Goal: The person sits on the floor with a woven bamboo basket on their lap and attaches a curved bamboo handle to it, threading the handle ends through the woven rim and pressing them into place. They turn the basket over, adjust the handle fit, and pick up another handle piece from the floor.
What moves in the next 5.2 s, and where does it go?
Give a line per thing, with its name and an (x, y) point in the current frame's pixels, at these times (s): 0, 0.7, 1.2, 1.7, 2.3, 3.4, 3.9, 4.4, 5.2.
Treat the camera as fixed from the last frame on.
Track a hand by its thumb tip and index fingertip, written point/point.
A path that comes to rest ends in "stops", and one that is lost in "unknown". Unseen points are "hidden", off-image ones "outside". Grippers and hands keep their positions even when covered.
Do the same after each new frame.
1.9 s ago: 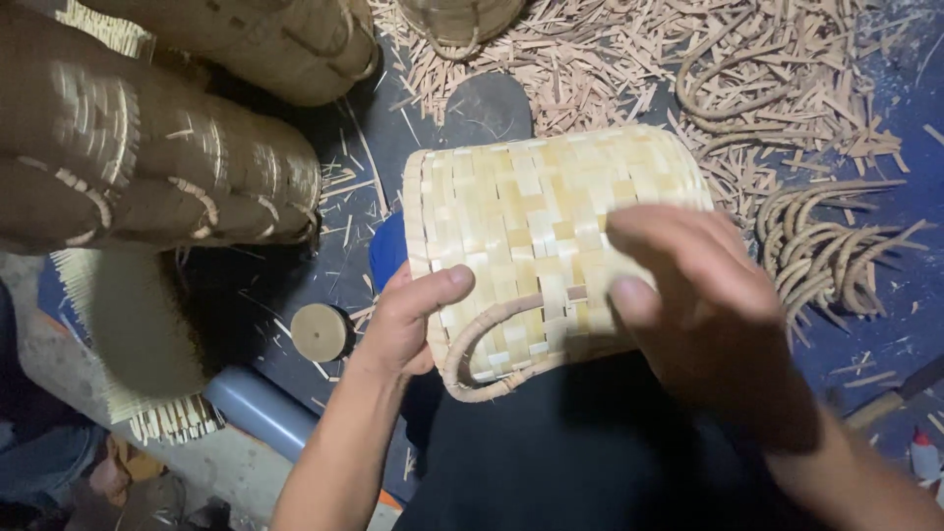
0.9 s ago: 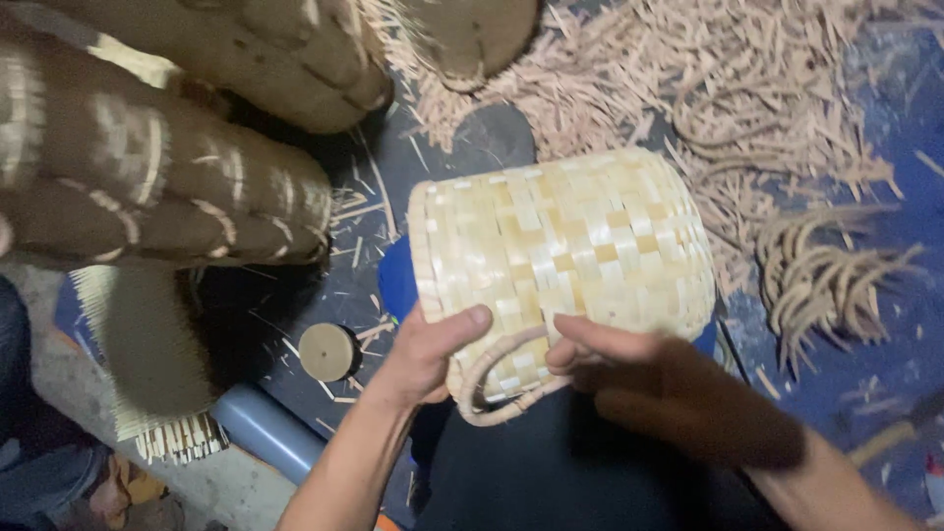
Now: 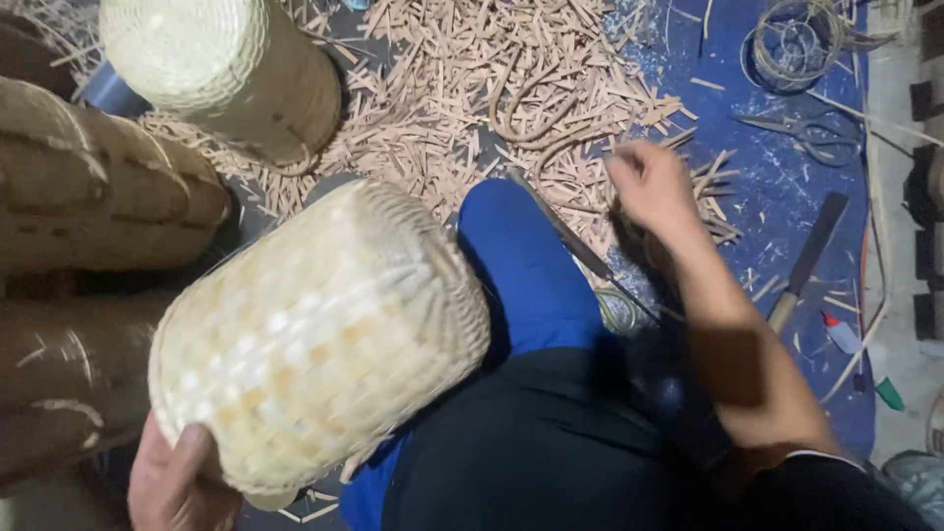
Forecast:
woven bamboo basket: (317, 339) (263, 377) (298, 361) (301, 422) (308, 416) (271, 440) (273, 414) (356, 387) (353, 401)
curved bamboo handle: (565, 146) (559, 171) (452, 148) (388, 324) (427, 369) (570, 265) (575, 247) (589, 205) (307, 252)
left hand: (201, 420)/(194, 363) (117, 496)/(152, 440) (151, 492)/(184, 436) (130, 510)/(146, 493) (123, 454)/(133, 443) (119, 450)/(136, 460) (150, 385)/(158, 394) (248, 334)/(252, 339) (254, 344)/(252, 339)
right hand: (603, 163)/(605, 148) (537, 213)/(545, 207) (418, 225)/(413, 177) (388, 381)/(331, 270) (410, 404)/(360, 287) (575, 242)/(535, 235) unknown

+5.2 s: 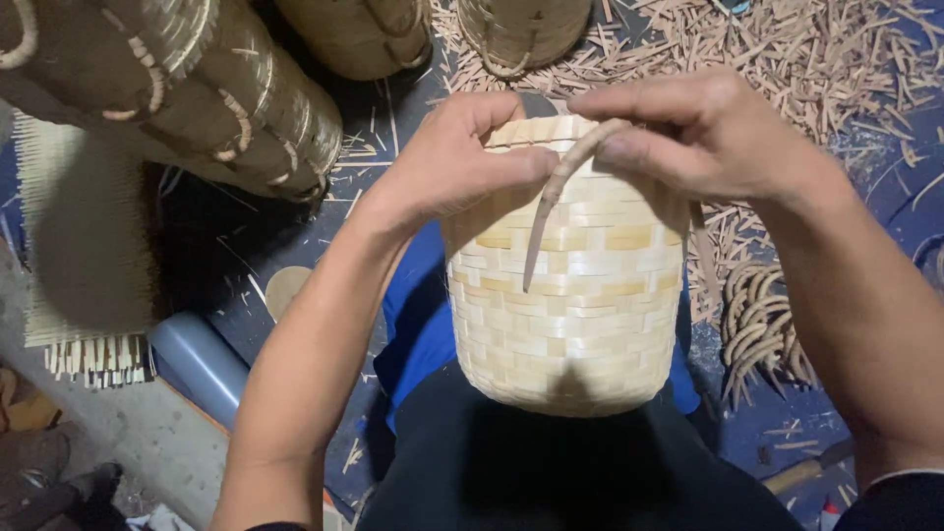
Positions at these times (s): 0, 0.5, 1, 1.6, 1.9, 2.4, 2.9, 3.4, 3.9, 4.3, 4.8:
woven bamboo basket: (568, 268) (572, 268) (596, 250) (621, 248) (623, 248) (621, 244) (598, 243) (596, 245) (591, 241) (585, 247) (595, 244)
curved bamboo handle: (612, 128) (621, 126) (678, 97) (730, 82) (740, 70) (696, 96) (660, 94) (644, 94) (632, 85) (615, 109) (587, 84)
left hand: (549, 162)/(526, 159) (552, 168)/(526, 163) (571, 236)/(568, 199) (614, 233)/(592, 188) (624, 237)/(602, 189) (589, 249)/(578, 196) (591, 289)/(562, 234) (593, 293)/(554, 234) (592, 291)/(559, 237) (594, 293)/(554, 240) (603, 154)/(585, 59)
right hand: (612, 145)/(584, 110) (621, 143)/(588, 112) (687, 102)/(665, 84) (733, 89)/(714, 75) (751, 74)/(731, 62) (702, 106)/(679, 95) (662, 102)/(636, 95) (646, 100)/(624, 98) (631, 91)/(612, 94) (613, 122)/(596, 120) (607, 127)/(583, 99)

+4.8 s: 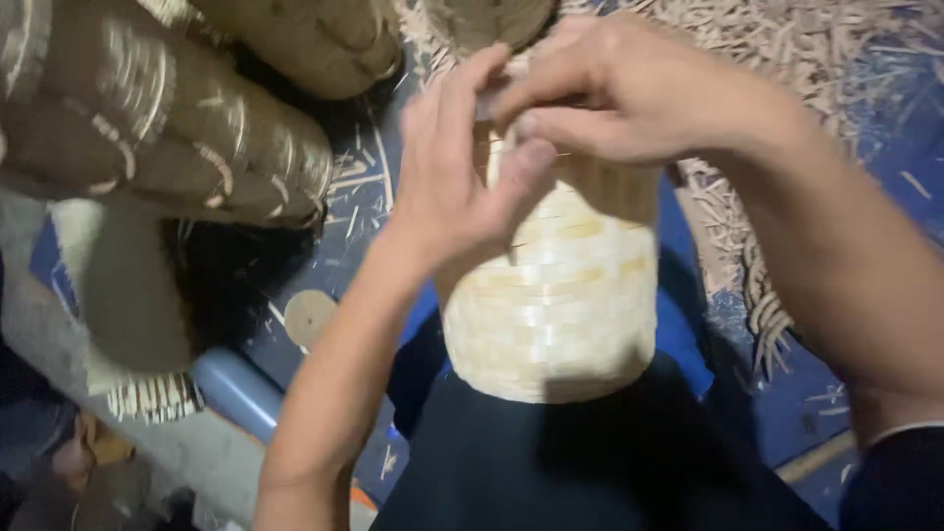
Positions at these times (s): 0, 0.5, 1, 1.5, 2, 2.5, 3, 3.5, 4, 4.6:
woven bamboo basket: (549, 251) (551, 236) (551, 237) (545, 252) (550, 248) (559, 257) (563, 251) (573, 250) (564, 246) (582, 240)
curved bamboo handle: (509, 89) (523, 105) (522, 96) (508, 84) (507, 75) (526, 106) (531, 95) (539, 127) (552, 122) (465, 138)
left hand: (538, 160)/(500, 65) (486, 103)/(499, 95) (477, 92)/(501, 99) (450, 82)/(496, 105) (446, 87)/(508, 86) (482, 88)/(519, 87) (481, 88)/(518, 90) (509, 102)/(538, 108) (525, 104)/(541, 110) (417, 144)/(449, 132)
right hand: (540, 129)/(513, 101) (570, 207)/(555, 137) (561, 182)/(561, 124) (539, 117)/(561, 100) (534, 100)/(553, 80) (554, 144)/(572, 127) (536, 112)/(586, 115) (547, 155)/(591, 168) (561, 156)/(598, 174) (644, 88)/(638, 30)

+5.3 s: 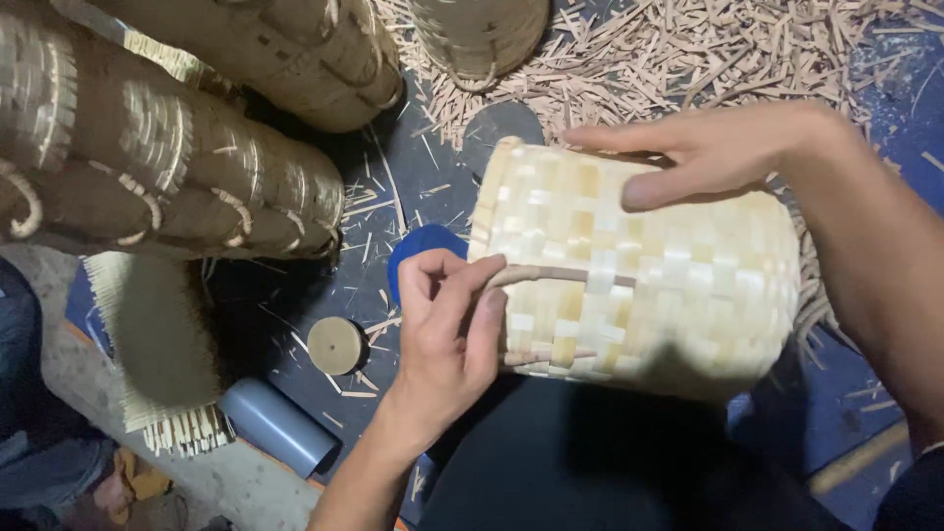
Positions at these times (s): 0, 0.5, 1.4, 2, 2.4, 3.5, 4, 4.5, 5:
woven bamboo basket: (634, 270) (609, 267) (596, 257) (583, 253) (485, 336) (523, 290) stops
curved bamboo handle: (484, 283) (475, 290) (447, 264) (430, 259) (431, 208) (522, 156) (532, 156) (553, 123) (554, 151)
left hand: (499, 295)/(499, 258) (490, 283)/(488, 267) (511, 321)/(497, 296) (485, 306)/(429, 243) (406, 253)/(424, 192) (502, 240)/(476, 147) (516, 240)/(493, 159) (496, 243)/(486, 161) (533, 278)/(488, 151)
right hand: (624, 209)/(567, 142) (601, 222)/(555, 166) (592, 182)/(552, 157) (592, 167)/(555, 141) (561, 130)/(526, 102) (526, 179)/(493, 146) (535, 159)/(523, 146) (557, 132)/(552, 137) (545, 161)/(543, 158)

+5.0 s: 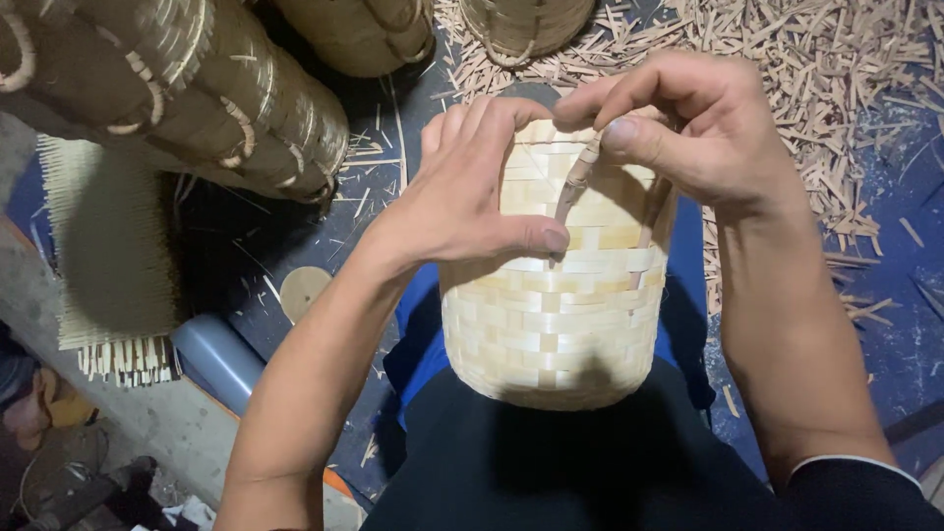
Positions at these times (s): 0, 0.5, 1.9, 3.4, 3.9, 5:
woven bamboo basket: (558, 265) (565, 264) (654, 264) (647, 267) (641, 258) (569, 256)
curved bamboo handle: (619, 127) (608, 162) (512, 255) (504, 242) (496, 239) (537, 140)
left hand: (565, 255)/(545, 115) (565, 261)/(561, 110) (528, 311)/(502, 261) (567, 314)/(544, 298) (561, 304)/(487, 225) (523, 244)/(518, 144)
right hand: (610, 134)/(607, 131) (596, 176)/(592, 169) (656, 215)/(636, 150) (625, 206)/(617, 159) (638, 194)/(616, 145) (534, 153)/(529, 133)

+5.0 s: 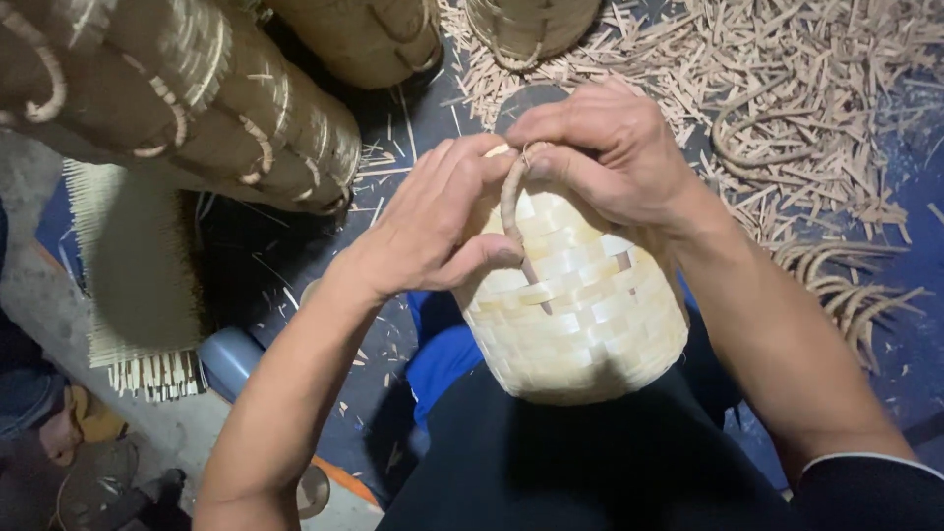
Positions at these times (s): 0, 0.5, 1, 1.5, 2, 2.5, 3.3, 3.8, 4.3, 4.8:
woven bamboo basket: (568, 268) (569, 271) (535, 205) (626, 253) (636, 257) (642, 251) (619, 250) (614, 253) (608, 236) (608, 228)
curved bamboo handle: (531, 152) (539, 142) (406, 174) (477, 280) (508, 258) (506, 237) (485, 260) (488, 264) (479, 222) (480, 206)
left hand: (521, 258)/(511, 157) (520, 245)/(512, 149) (471, 255)/(402, 172) (515, 323)/(467, 223) (581, 219)/(551, 208) (564, 328)/(563, 289) (544, 312)/(462, 222) (548, 326)/(478, 234) (529, 287)/(474, 186) (529, 271)/(475, 176)
right hand: (529, 165)/(523, 144) (550, 145)/(531, 124) (653, 173)/(628, 127) (713, 256)/(711, 168) (715, 249)/(711, 174) (715, 231)/(711, 169) (714, 253)/(706, 183) (712, 251)/(711, 180) (706, 237)/(711, 175) (715, 213)/(710, 168)

